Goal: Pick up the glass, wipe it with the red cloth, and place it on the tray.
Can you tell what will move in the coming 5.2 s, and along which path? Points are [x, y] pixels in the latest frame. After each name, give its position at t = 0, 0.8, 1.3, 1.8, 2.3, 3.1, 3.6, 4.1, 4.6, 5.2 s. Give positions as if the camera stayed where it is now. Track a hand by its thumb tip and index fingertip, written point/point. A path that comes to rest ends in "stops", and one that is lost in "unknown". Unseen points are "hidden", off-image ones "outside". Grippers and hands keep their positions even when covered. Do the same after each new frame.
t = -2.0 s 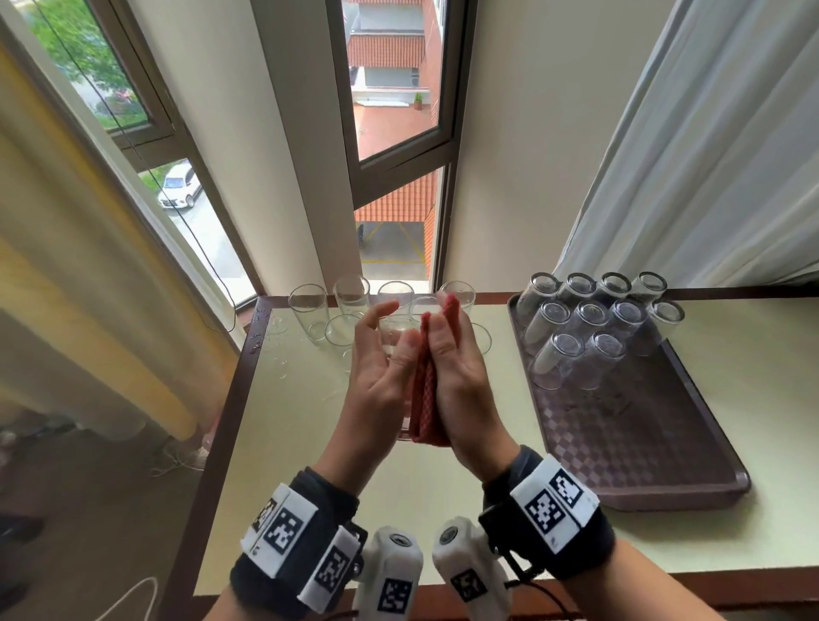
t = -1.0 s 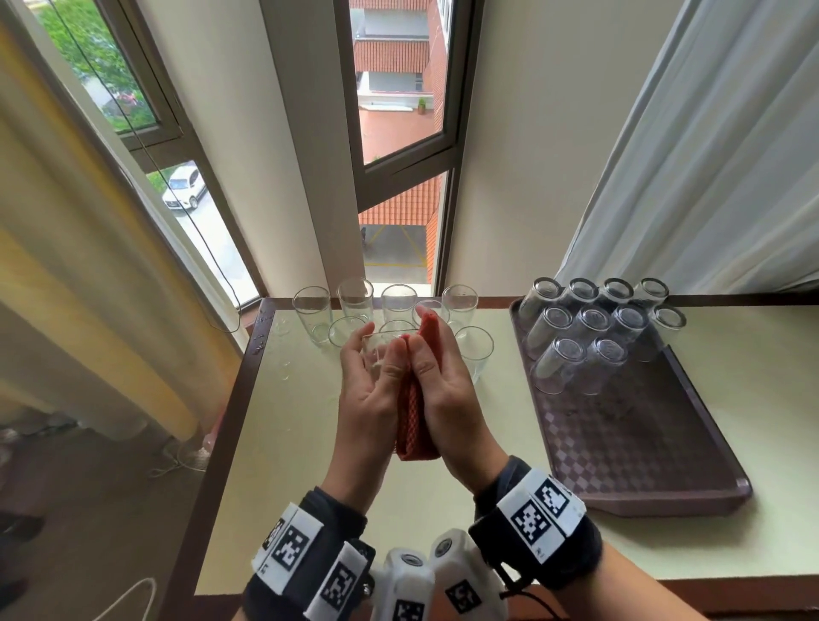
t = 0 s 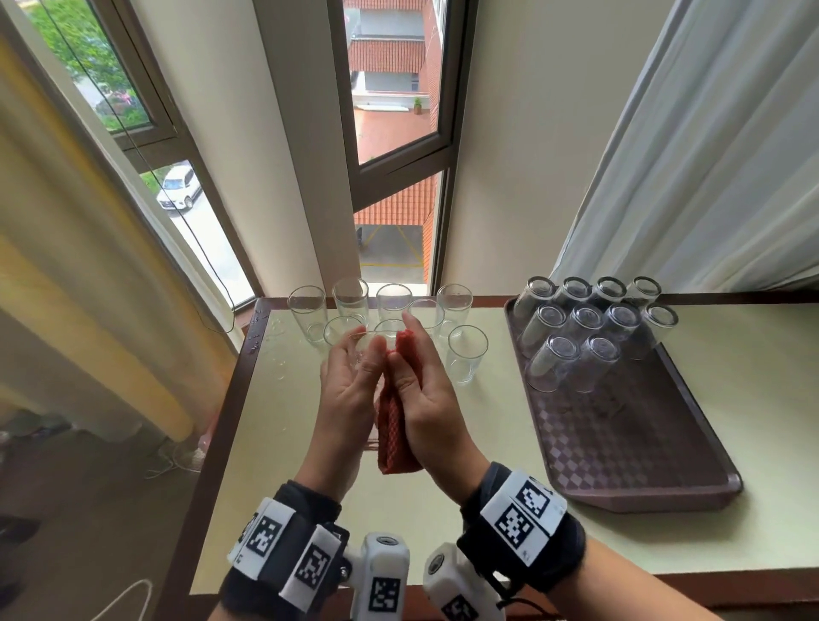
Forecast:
clear drinking glass: [380, 389] [390, 397] [394, 392] [401, 400] [398, 400] [407, 405] [398, 408] [390, 402] [401, 407] [436, 390]
red cloth: [394, 416] [409, 396] [412, 391] [421, 386] [413, 397] [432, 429] [443, 413] [432, 408] [442, 409] [470, 422]
left hand: [378, 336]/[370, 320] [398, 342]/[376, 327] [399, 345]/[375, 326] [411, 352]/[385, 331] [418, 360]/[378, 331] [436, 372]/[369, 327] [408, 370]/[400, 376] [393, 370]/[387, 378] [425, 390]/[397, 373] [485, 416]/[423, 356]
right hand: [386, 351]/[396, 310] [403, 331]/[393, 318] [414, 327]/[400, 318] [426, 315]/[405, 321] [427, 338]/[402, 336] [435, 358]/[395, 364] [422, 369]/[423, 359] [421, 359]/[412, 373] [425, 360]/[420, 367] [455, 362]/[445, 373]

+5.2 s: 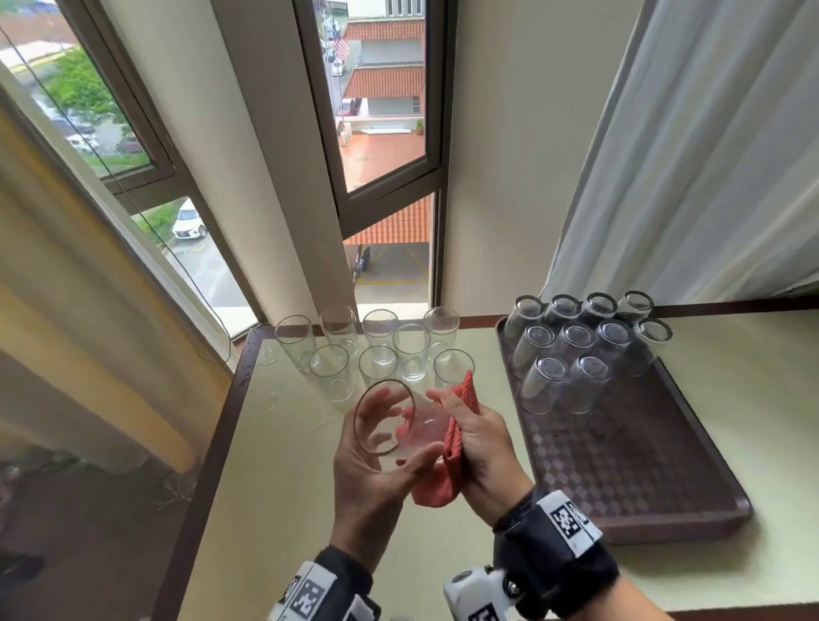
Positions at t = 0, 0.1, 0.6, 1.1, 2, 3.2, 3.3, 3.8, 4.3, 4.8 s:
clear drinking glass: [402, 425] [412, 418] [396, 447] [389, 451] [385, 436] [381, 467] [393, 466] [479, 456] hidden hidden
red cloth: [445, 455] [445, 464] [470, 424] [436, 451] [436, 431] [483, 501] [482, 499] [467, 516] stops
left hand: [448, 452]/[391, 389] [448, 449]/[402, 382] [438, 476]/[395, 401] [428, 486]/[403, 432] [428, 469]/[402, 414] [405, 458]/[375, 410] [413, 461]/[389, 402] [485, 481]/[454, 416] unknown
right hand: [429, 392]/[422, 402] [432, 402]/[425, 414] [472, 386]/[456, 372] [407, 421]/[401, 384] [399, 399]/[391, 373] [429, 553]/[439, 481] [431, 541]/[436, 480] [496, 465]/[465, 456] unknown

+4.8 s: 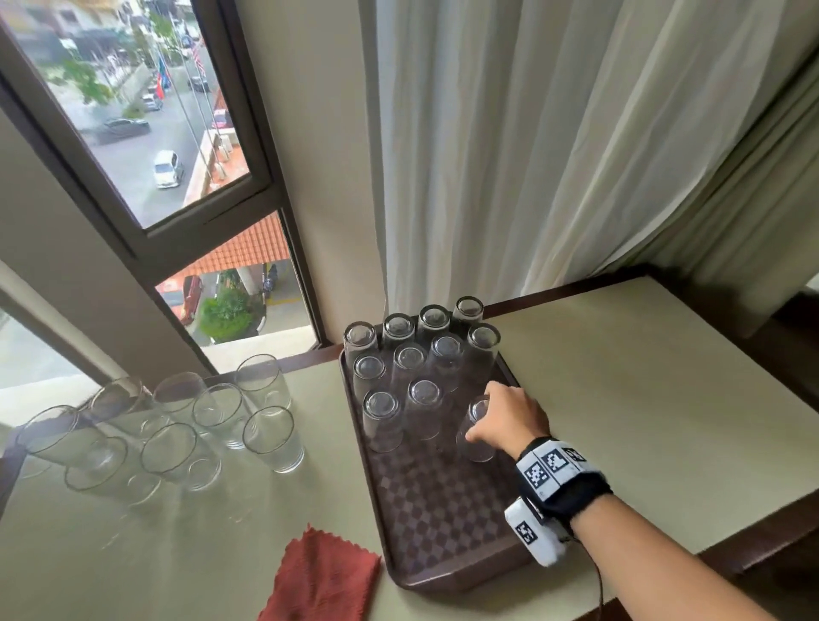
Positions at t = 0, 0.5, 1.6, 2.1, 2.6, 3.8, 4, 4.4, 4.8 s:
red cloth: [322, 583] [322, 583] [322, 583] hidden hidden outside outside outside outside
clear drinking glass: [113, 471] [113, 471] [113, 471] [113, 471] [113, 471] outside outside outside outside

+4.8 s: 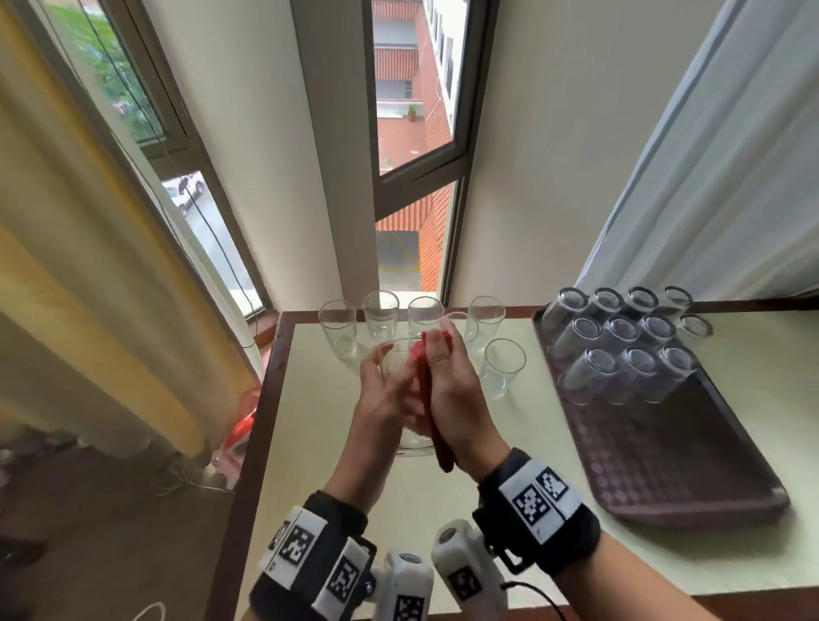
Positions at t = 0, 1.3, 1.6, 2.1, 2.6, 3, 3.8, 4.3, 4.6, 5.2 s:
red cloth: [430, 399] [426, 428] [425, 428] [426, 443] [426, 447] [443, 439] [441, 437] [445, 422] [437, 448] [445, 408]
clear drinking glass: [409, 394] [409, 409] [408, 408] [406, 416] [406, 415] [424, 417] [423, 408] [428, 410] [416, 410] [427, 405]
left hand: [418, 352]/[403, 341] [407, 363]/[391, 336] [411, 358]/[397, 333] [415, 367]/[393, 334] [408, 373]/[389, 335] [432, 374]/[409, 342] [437, 370]/[397, 334] [435, 368]/[403, 334] [426, 370]/[394, 342] [429, 375]/[404, 343]
right hand: [431, 329]/[428, 313] [417, 353]/[407, 350] [424, 356]/[419, 342] [423, 373]/[427, 343] [422, 368]/[416, 355] [453, 372]/[419, 368] [445, 361]/[421, 358] [454, 350]/[421, 357] [432, 368]/[414, 366] [460, 341]/[428, 353]

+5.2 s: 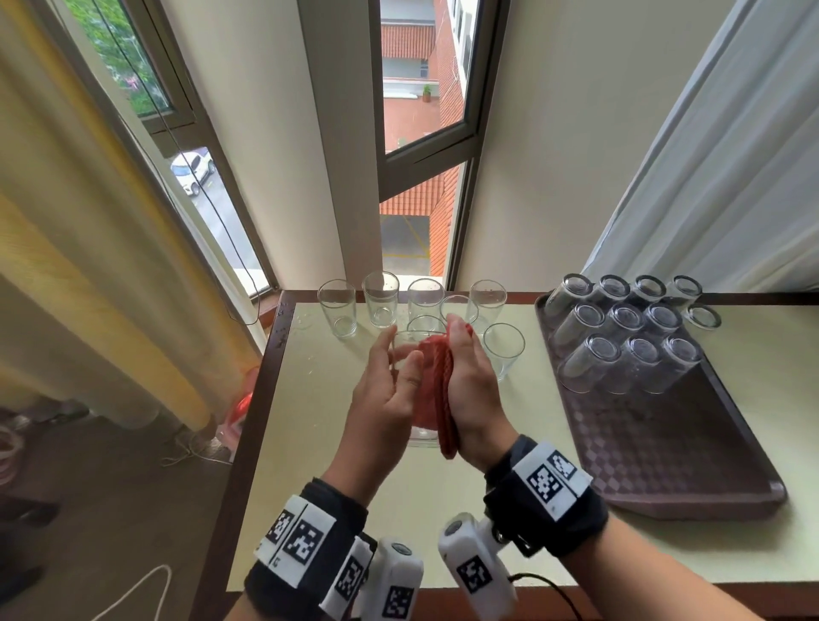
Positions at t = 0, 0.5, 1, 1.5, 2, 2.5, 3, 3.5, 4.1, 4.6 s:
red cloth: [436, 388] [437, 388] [457, 438] [461, 422] [464, 412] [465, 420] [464, 440] [460, 407] [444, 394] [439, 400]
clear drinking glass: [418, 384] [417, 379] [439, 387] [428, 398] [418, 401] [433, 386] [418, 384] [414, 429] [397, 418] [389, 422]
left hand: [420, 353]/[398, 321] [444, 349]/[399, 308] [453, 390]/[418, 326] [440, 366]/[426, 369] [432, 360]/[412, 364] [479, 397]/[400, 335] [451, 392]/[378, 319] [445, 447]/[416, 391] [430, 432]/[404, 382] [423, 436]/[392, 386]
right hand: [454, 321]/[422, 333] [453, 322]/[416, 336] [480, 359]/[432, 366] [464, 357]/[451, 371] [455, 364]/[445, 365] [465, 375]/[457, 364] [458, 423]/[453, 401] [450, 382]/[428, 360] [409, 393]/[405, 339] [413, 403]/[403, 348]

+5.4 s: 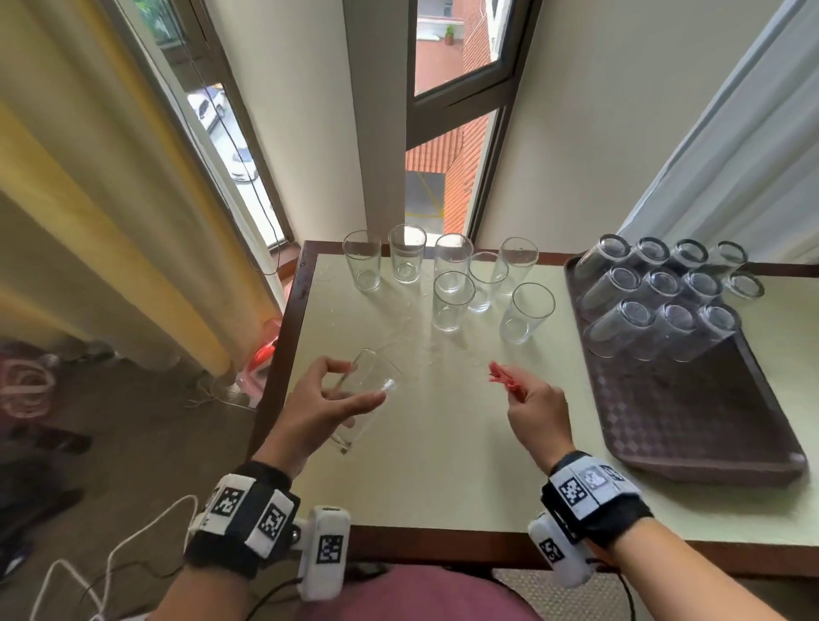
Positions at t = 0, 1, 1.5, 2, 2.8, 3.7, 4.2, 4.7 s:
red cloth: [508, 382] [491, 434] [491, 434] [491, 434] [491, 434] [491, 434] hidden hidden
clear drinking glass: [360, 399] [446, 402] [664, 393] hidden hidden [746, 335] stops
left hand: [382, 400]/[358, 365] [462, 426]/[450, 375] [656, 440]/[626, 369] unknown
right hand: [509, 390]/[492, 368] [474, 412]/[461, 397] [713, 407]/[670, 371] unknown

